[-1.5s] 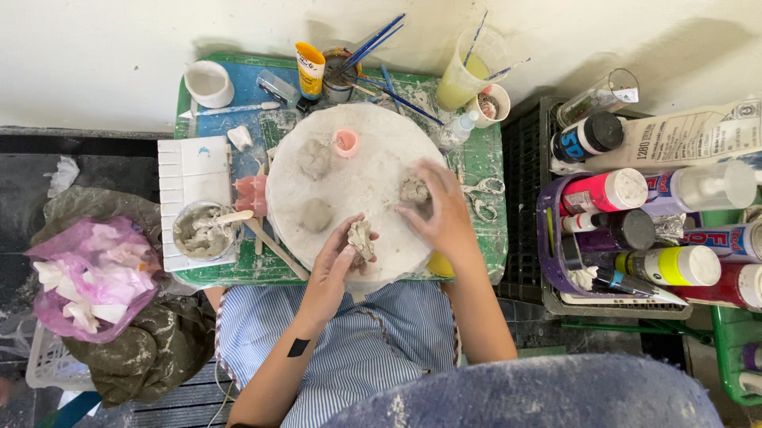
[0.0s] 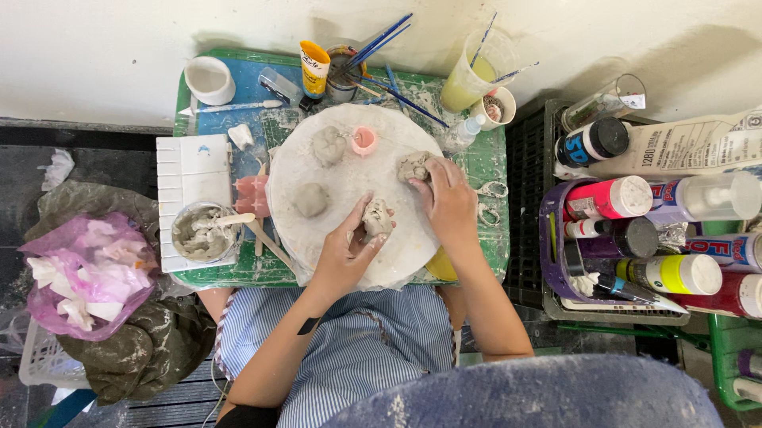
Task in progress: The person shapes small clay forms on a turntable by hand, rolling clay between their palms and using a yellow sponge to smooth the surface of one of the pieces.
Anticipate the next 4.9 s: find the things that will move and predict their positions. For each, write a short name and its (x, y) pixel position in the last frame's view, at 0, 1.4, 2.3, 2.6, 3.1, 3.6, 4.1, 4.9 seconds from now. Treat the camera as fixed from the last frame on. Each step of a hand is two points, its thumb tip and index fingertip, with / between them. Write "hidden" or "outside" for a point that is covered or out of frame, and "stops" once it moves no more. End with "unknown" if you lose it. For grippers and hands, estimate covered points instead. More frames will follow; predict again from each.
kneaded grey clay lump: (377, 219) (363, 224) (384, 237) (380, 235) (380, 230) (383, 235) (407, 242) (396, 243)
left hand: (382, 239)/(370, 194) (369, 240)/(361, 206) (373, 255)/(369, 229) (374, 246)/(370, 228) (375, 239)/(369, 207) (373, 245)/(372, 212) (380, 256)/(387, 224) (376, 252)/(380, 230)
right hand: (414, 181)/(428, 164) (392, 245)/(394, 229) (394, 254)/(399, 219) (394, 242)/(399, 229) (397, 241)/(394, 237) (390, 250)/(387, 218) (403, 243)/(402, 229) (401, 247)/(395, 228)

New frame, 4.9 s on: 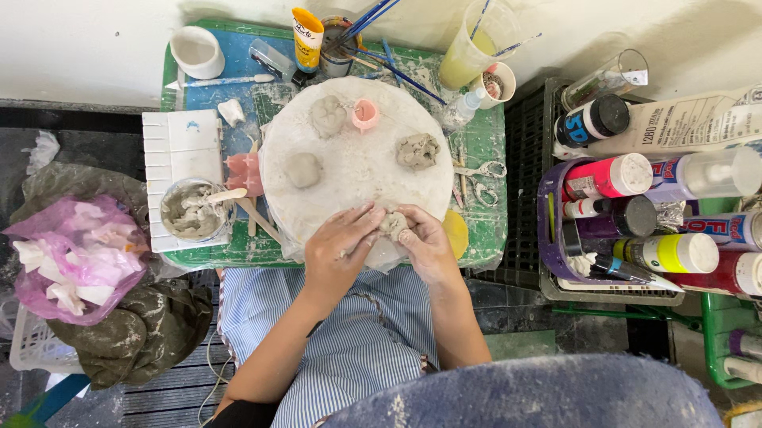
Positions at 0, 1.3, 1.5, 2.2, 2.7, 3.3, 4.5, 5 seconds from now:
kneaded grey clay lump: (394, 225) (395, 224) (395, 225) (398, 225) (398, 227) (389, 229) (371, 236) (395, 216)
left hand: (374, 234)/(378, 211) (381, 239)/(377, 216) (379, 234)/(375, 217) (389, 248)/(381, 199) (384, 242)/(385, 212) (380, 245)/(382, 211) (323, 226)/(374, 181) (368, 210)/(389, 205)
right hand: (399, 229)/(393, 210) (395, 236)/(393, 211) (397, 230)/(394, 214) (399, 255)/(406, 203) (397, 226)/(408, 209) (391, 243)/(402, 228) (379, 245)/(385, 239) (374, 241)/(372, 230)

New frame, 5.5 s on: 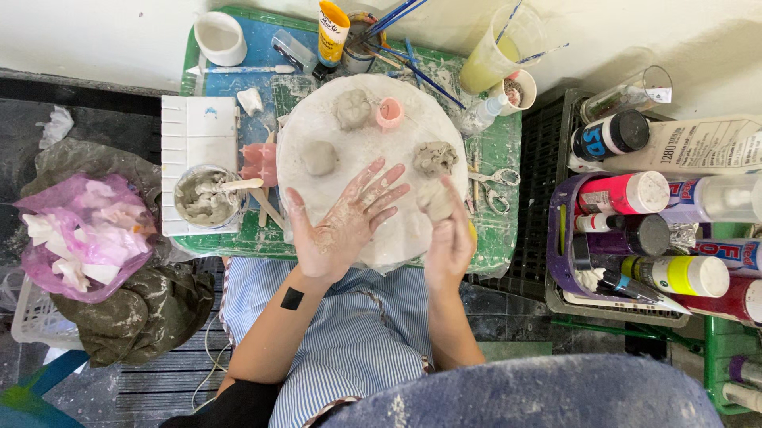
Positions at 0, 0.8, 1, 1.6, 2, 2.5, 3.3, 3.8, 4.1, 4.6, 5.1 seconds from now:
kneaded grey clay lump: (436, 200) (421, 221) (424, 216) (395, 215) (398, 221) (398, 225) hidden hidden (348, 239) (352, 241) (331, 234)
smooth grey clay piece: (318, 158) (318, 158) (318, 158) (318, 158) (318, 158) (318, 158) (318, 158) (318, 158) (318, 158) (316, 147) (379, 209)
left hand: (282, 190)/(383, 161) (412, 251)/(423, 215) (393, 240)/(393, 200) (374, 223)/(376, 200) (388, 242)/(383, 209) (377, 228)/(380, 211) (378, 236)/(386, 207) (330, 197)/(343, 233) (352, 234)/(354, 200) (362, 234)/(372, 208) (328, 221)/(343, 202)
right hand: (442, 223)/(439, 195) (434, 230)/(421, 189) (439, 228)/(418, 197) (423, 235)/(406, 198) (405, 232)/(399, 208) (420, 236)/(410, 203) (438, 220)/(407, 236) (416, 212)/(408, 187) (367, 196)/(374, 159) (322, 167)/(314, 109) (378, 231)/(394, 173)

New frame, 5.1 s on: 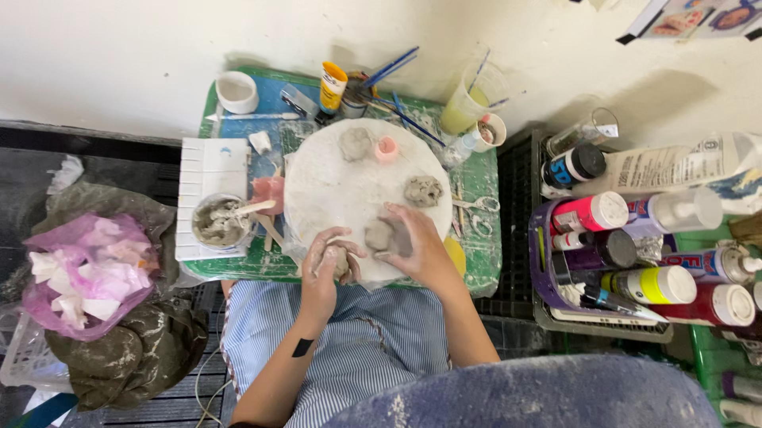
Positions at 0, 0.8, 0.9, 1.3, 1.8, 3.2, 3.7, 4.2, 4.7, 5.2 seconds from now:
kneaded grey clay lump: (336, 260) (334, 260) (328, 263) hidden hidden (334, 220) (341, 218) (347, 221) stops
yellow sponge: (455, 256) (455, 256) (455, 256) (455, 256) hidden (446, 251) (520, 232) (486, 84) (509, 75) (492, 84)
left hand: (334, 248)/(346, 232) (319, 242)/(343, 233) (311, 246)/(338, 232) (404, 312)/(376, 243) (330, 263)/(323, 229) (346, 232)/(338, 194) (353, 230)/(341, 194) (358, 233)/(347, 201) stops
right hand: (378, 258)/(391, 206) (345, 229)/(339, 178) (384, 196)/(389, 155) (425, 265)/(397, 251) (495, 254)/(458, 273) (439, 254)/(464, 228) (530, 237)/(535, 225) (500, 85)/(490, 71) (525, 72)/(505, 63) (488, 82)/(493, 76)

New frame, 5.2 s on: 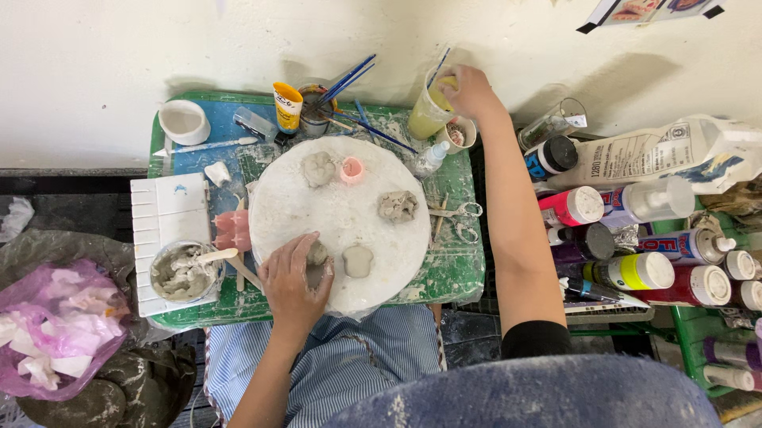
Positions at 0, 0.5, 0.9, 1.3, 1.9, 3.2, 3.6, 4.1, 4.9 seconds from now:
yellow sponge: (445, 88) (437, 90) (469, 108) (349, 261) (377, 285) (345, 257) (364, 248) (399, 271) (421, 268)
left hand: (330, 266)/(314, 234) (329, 266)/(314, 234) (330, 264)/(314, 234) (330, 261)/(312, 234) (333, 262)/(312, 234) (331, 262)/(309, 231) (331, 262)/(305, 228) (352, 285)/(332, 240) (364, 283)/(355, 242)
right hand: (441, 86)/(445, 79) (433, 76)/(443, 77) (470, 113)/(482, 109) (360, 272)/(344, 246) (381, 313)/(375, 290) (369, 275)/(354, 260) (386, 260)/(378, 249) (400, 267)/(390, 257) (417, 268)/(415, 259)

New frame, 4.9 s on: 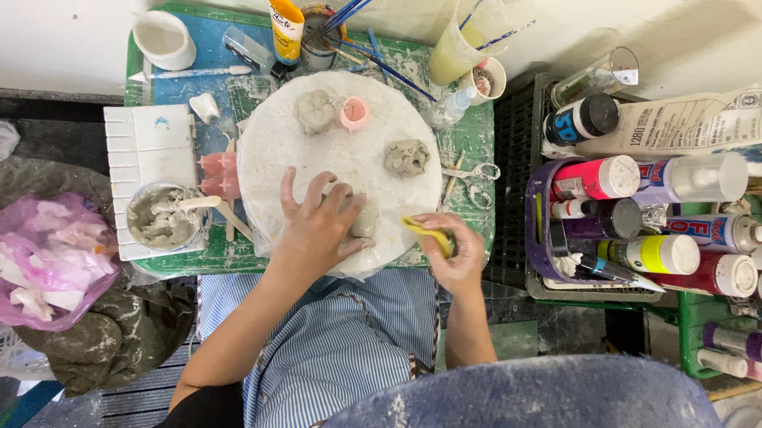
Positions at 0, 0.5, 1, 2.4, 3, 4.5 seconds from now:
yellow sponge: (431, 235) (422, 232) (363, 225) (399, 237) (401, 245) (427, 223)
left hand: (366, 245)/(360, 199) (368, 250)/(364, 196) (359, 245)/(353, 180) (361, 255)/(350, 194) (366, 251)/(361, 194) (369, 249)/(375, 201)
right hand: (426, 233)/(425, 223) (421, 226)/(426, 214) (382, 235)/(374, 234) (402, 228)/(404, 217) (405, 243)/(400, 238) (420, 216)/(422, 212)

